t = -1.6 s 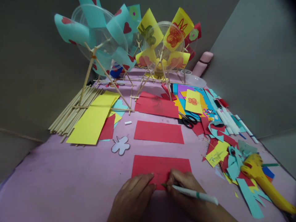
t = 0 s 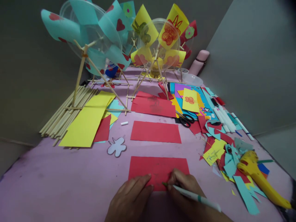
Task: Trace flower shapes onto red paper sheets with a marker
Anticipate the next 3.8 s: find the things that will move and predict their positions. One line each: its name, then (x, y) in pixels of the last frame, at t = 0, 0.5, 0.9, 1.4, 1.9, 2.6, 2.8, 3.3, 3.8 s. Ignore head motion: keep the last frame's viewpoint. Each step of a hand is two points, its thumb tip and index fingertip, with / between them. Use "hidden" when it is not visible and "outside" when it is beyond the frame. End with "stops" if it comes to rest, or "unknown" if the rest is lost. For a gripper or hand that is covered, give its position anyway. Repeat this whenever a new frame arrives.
white marker with green band: (192, 195) (193, 192) (201, 200) (196, 202) (196, 202) (198, 204) (200, 203) (201, 199) (201, 196)
left hand: (145, 195)/(152, 188) (143, 196)/(152, 188) (154, 199)/(159, 188) stops
right hand: (168, 186)/(173, 192) (169, 184)/(175, 188) (172, 187)/(180, 194) (171, 187)/(175, 194) (171, 187)/(174, 194) (174, 189)/(178, 194) (175, 188)/(178, 194) (176, 187)/(180, 193) (177, 184)/(181, 189)

